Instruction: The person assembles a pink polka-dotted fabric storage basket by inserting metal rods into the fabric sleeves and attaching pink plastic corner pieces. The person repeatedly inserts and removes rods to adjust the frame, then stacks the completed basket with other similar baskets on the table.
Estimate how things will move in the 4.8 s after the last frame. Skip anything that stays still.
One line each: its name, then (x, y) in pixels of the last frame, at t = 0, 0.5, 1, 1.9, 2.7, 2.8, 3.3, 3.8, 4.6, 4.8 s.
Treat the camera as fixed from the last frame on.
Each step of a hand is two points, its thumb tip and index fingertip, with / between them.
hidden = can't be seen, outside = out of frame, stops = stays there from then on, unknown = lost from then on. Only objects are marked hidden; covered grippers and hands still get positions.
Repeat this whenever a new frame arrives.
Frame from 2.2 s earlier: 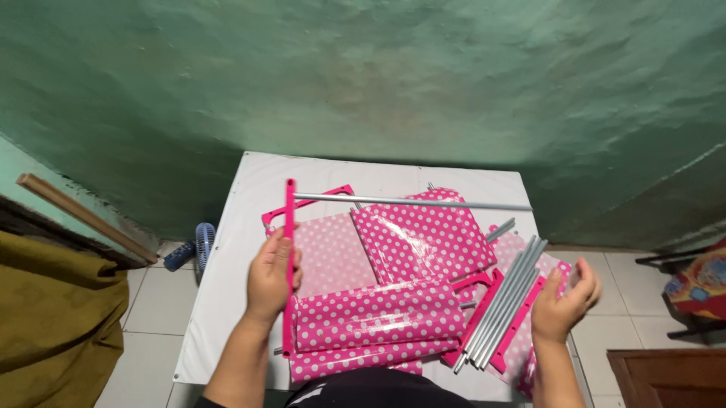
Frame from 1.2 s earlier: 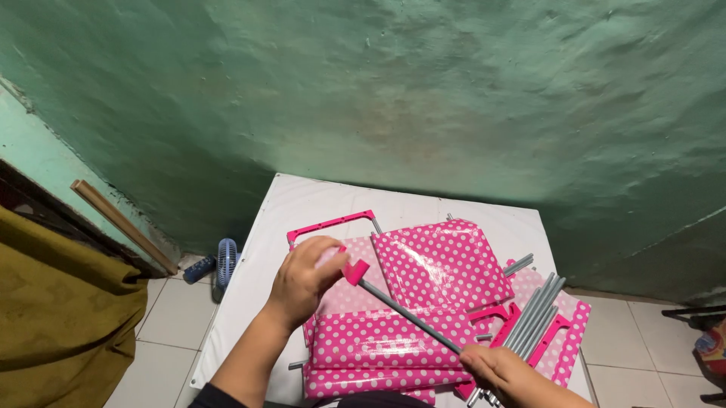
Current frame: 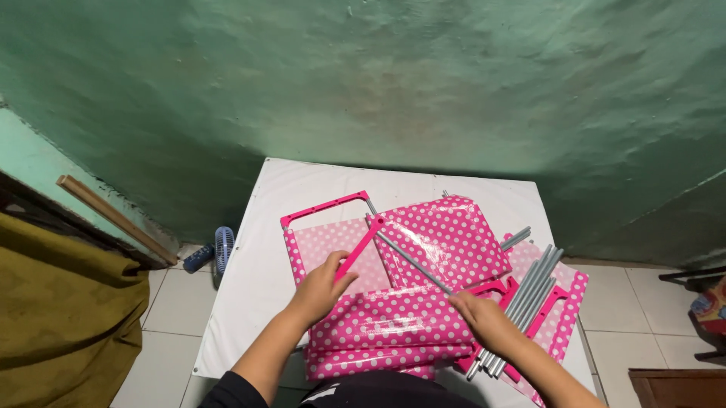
pink plastic connector bar: (354, 255) (358, 250) (281, 245) (392, 290) (519, 299) (524, 295) (522, 305) (521, 316) stops
silver metal rod: (437, 283) (442, 296) (557, 312) hidden hidden hidden hidden hidden hidden hidden
pink polka-dot fabric sheet: (433, 245) (433, 245) (433, 245) (433, 245) (433, 245) (433, 245) (443, 236) (432, 198) (394, 213) (373, 225)
pink plastic connector bar: (482, 289) (482, 289) (482, 289) (482, 289) (482, 289) (482, 289) (472, 286) (451, 262) (410, 283) (413, 298)
silver metal rod: hidden hidden hidden hidden hidden hidden hidden hidden (329, 222) (320, 269)
left hand: (357, 273)/(347, 253) (347, 270)/(343, 256) (272, 236)/(282, 233) (385, 285)/(382, 281) (369, 310)/(363, 299) (383, 290)/(373, 279) (404, 252)/(405, 247) (397, 198)/(399, 193) (404, 230)/(399, 221) (394, 214)/(388, 203)
right hand: (449, 300)/(454, 305) (467, 321)/(468, 323) (549, 302)/(550, 299) (428, 332)/(434, 296) (503, 303)/(528, 285) (500, 288)/(521, 269) (499, 256)/(505, 244) (490, 268)/(493, 264) (439, 282)/(446, 270) (460, 276)/(464, 265)

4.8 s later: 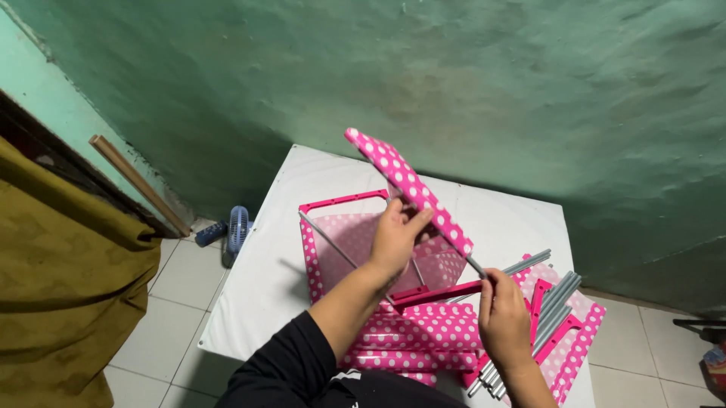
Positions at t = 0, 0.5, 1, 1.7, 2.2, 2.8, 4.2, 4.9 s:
pink polka-dot fabric sheet: (414, 215) (405, 192) (388, 194) (395, 208) (359, 248) (362, 246) (356, 238) (367, 230)
pink plastic connector bar: (440, 295) (579, 374) (580, 392) (509, 331) (464, 318) (480, 319) (484, 313) (454, 297)
silver metal rod: (467, 258) (557, 259) (631, 299) (558, 276) (514, 278) (518, 275) (523, 270) (536, 267)
silver metal rod: (344, 254) (444, 333) (489, 322) (448, 269) (420, 255) (424, 251) (428, 247) (469, 191)
pink plastic connector bar: (399, 294) (399, 294) (399, 294) (399, 294) (399, 294) (399, 294) (355, 296) (393, 298)
pink plastic connector bar: (343, 199) (343, 199) (343, 199) (343, 199) (343, 199) (343, 199) (349, 189) (355, 190)
left hand: (427, 210)/(422, 200) (389, 132)/(389, 128) (335, 163)/(338, 143) (411, 197)/(413, 181) (339, 246)/(330, 231) (323, 251)/(321, 254) (307, 254)/(292, 234) (432, 271)/(439, 260)
right hand: (484, 283)/(489, 273) (635, 337)/(637, 341) (663, 381)/(660, 381) (575, 322)/(574, 327) (479, 285)/(479, 281) (417, 310)/(428, 292) (437, 307)/(439, 295) (430, 283)/(436, 266)

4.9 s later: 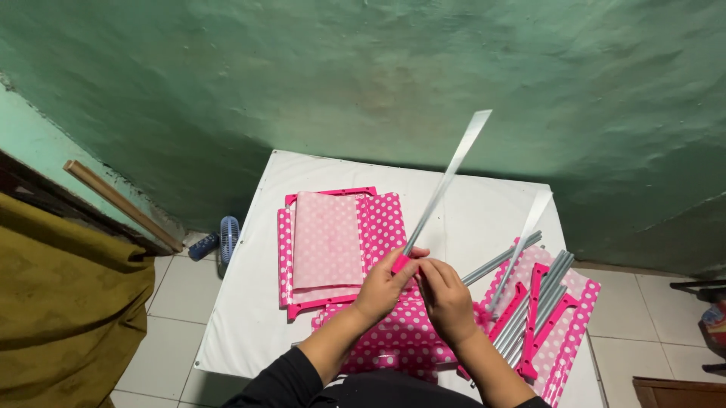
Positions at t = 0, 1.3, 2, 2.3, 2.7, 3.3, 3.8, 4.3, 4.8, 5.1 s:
pink plastic connector bar: (442, 290) (383, 258) (372, 275) (402, 197) (364, 258) (379, 232) (406, 233) (316, 216) (337, 235) (344, 238)
silver metal rod: (518, 252) (461, 248) (443, 283) (434, 299) (435, 312) (436, 328) (442, 347) (556, 323) (544, 335) (538, 331)
silver metal rod: (447, 181) (496, 315) (475, 280) (541, 197) (492, 288) (486, 187) (565, 217) (415, 139) (431, 176) (439, 182)
left hand: (417, 267)/(424, 254) (364, 244)/(374, 238) (365, 273)/(388, 260) (372, 233)/(391, 228) (365, 224)/(387, 253) (372, 267)/(378, 247) (381, 277)/(395, 253) (315, 245)/(325, 226) (334, 261)/(344, 244) (340, 264)/(351, 247)
right hand: (417, 278)/(421, 261) (474, 315)/(465, 296) (455, 272)/(453, 268) (512, 191)/(515, 187) (463, 284)/(464, 269) (422, 328)/(422, 333) (435, 339)/(441, 355) (552, 300)/(547, 306) (526, 325)/(546, 313) (528, 319)/(547, 313)

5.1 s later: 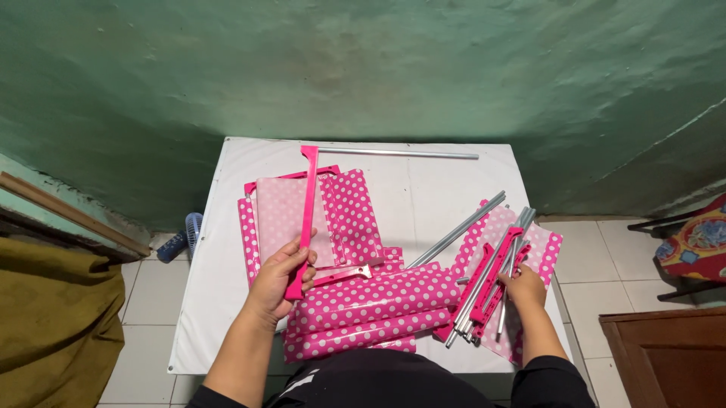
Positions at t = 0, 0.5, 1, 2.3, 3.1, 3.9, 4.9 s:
pink plastic connector bar: (306, 223) (327, 232) (332, 253) (296, 242) (304, 213) (263, 231) (412, 226)
silver metal rod: (398, 153) (425, 184) (453, 235) (421, 264) (398, 315) (536, 285) (507, 287)
left hand: (305, 251)/(315, 232) (322, 261)/(334, 243) (319, 296)/(328, 272) (312, 219)/(330, 225) (315, 214)/(329, 237) (259, 230)/(278, 239) (372, 272)/(367, 255)
right hand: (499, 276)/(516, 266) (521, 232)/(540, 214) (453, 244)/(466, 242) (429, 267)/(449, 264) (401, 319)/(419, 314) (524, 279)/(536, 276) (422, 285)/(424, 268)

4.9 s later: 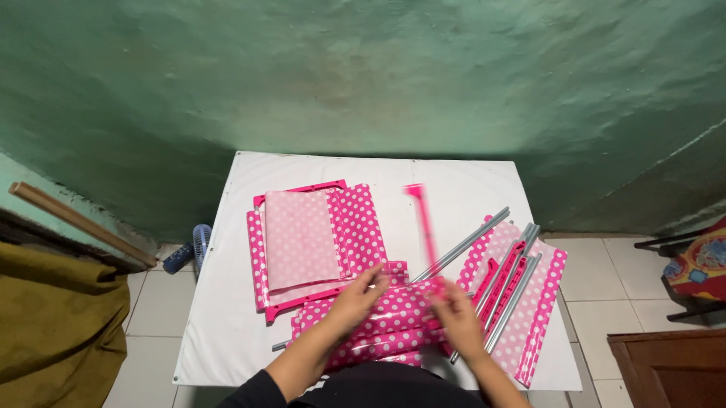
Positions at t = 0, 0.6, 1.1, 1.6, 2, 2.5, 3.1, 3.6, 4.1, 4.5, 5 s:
pink polka-dot fabric sheet: (319, 239) (319, 239) (317, 250) (402, 230) (391, 236) (348, 231) (394, 264) (372, 269) (369, 264) (369, 266) (374, 261)
pink plastic connector bar: (428, 240) (532, 304) (519, 300) stops
pink plastic connector bar: (312, 298) (312, 298) (312, 298) (312, 298) (320, 297) (236, 244) (292, 278) (269, 268) (270, 260) (261, 271) (287, 221)
pink plastic connector bar: (301, 189) (301, 189) (301, 189) (301, 189) (301, 189) (355, 108) (492, 252) (494, 266) (496, 277) (488, 235) (502, 232)
silver metal rod: hidden hidden hidden (369, 239) (369, 239) (260, 126) (395, 202) (402, 205) (404, 207) (383, 177) (416, 148)
left hand: (386, 284)/(381, 268) (303, 277)/(277, 263) (314, 248)/(310, 242) (366, 238)/(358, 229) (351, 306)/(355, 289) (218, 220)/(254, 234) (294, 238)/(306, 270) (295, 231)/(306, 264) (292, 227)/(305, 261) (287, 215)/(309, 243) (317, 235)/(324, 257)
right hand: (435, 301)/(437, 284) (514, 326)/(544, 313) (467, 304)/(478, 283) (488, 243)/(509, 229) (477, 258)/(493, 246) (467, 241)/(513, 212) (499, 212)/(484, 233) (512, 223)/(495, 245) (520, 234)/(503, 249) (499, 236)/(486, 253) (508, 234)/(496, 257)

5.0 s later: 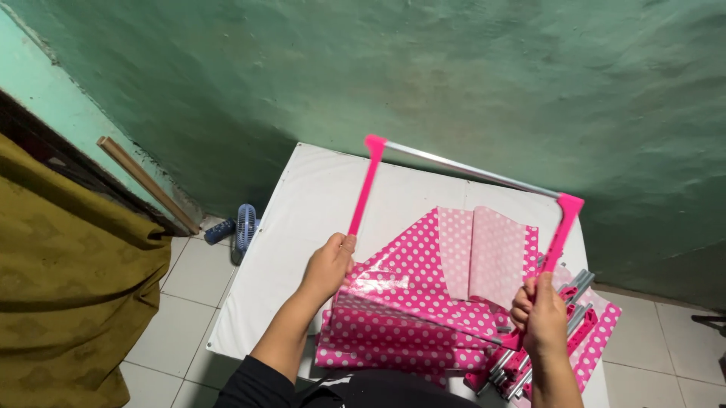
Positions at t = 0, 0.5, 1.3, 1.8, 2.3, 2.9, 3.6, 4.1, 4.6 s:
pink polka-dot fabric sheet: (425, 278) (425, 273) (434, 278) (449, 282) (429, 281) (431, 284) (447, 272) (459, 269) (453, 268)
pink plastic connector bar: (354, 224) (353, 222) (338, 284) (300, 285) (316, 270) (338, 267) (362, 285) (365, 313) (344, 301)
pink plastic connector bar: (547, 270) (534, 277) (537, 322) (615, 334) (524, 327) (521, 351) stops
silver metal rod: (471, 170) (464, 175) (450, 234) (584, 211) (494, 236) (467, 248) stops
silver metal rod: (425, 320) (410, 329) (419, 365) (414, 364) (408, 343) (416, 347) (453, 301) (476, 284) (459, 277)
left hand: (352, 238)/(355, 261) (347, 237)/(341, 252) (343, 238)/(354, 244) (288, 203)/(298, 228) (306, 207)/(317, 233) (325, 210)/(319, 197) (393, 286)/(397, 278) (377, 278)/(384, 233) (382, 255)/(380, 247)
right hand: (549, 272)/(531, 294) (537, 272)/(524, 295) (565, 252)/(544, 267) (672, 278)/(630, 293) (496, 304)/(504, 294) (407, 349)/(406, 335) (448, 303)/(457, 304) (464, 276)/(466, 288) (447, 282)/(459, 279)

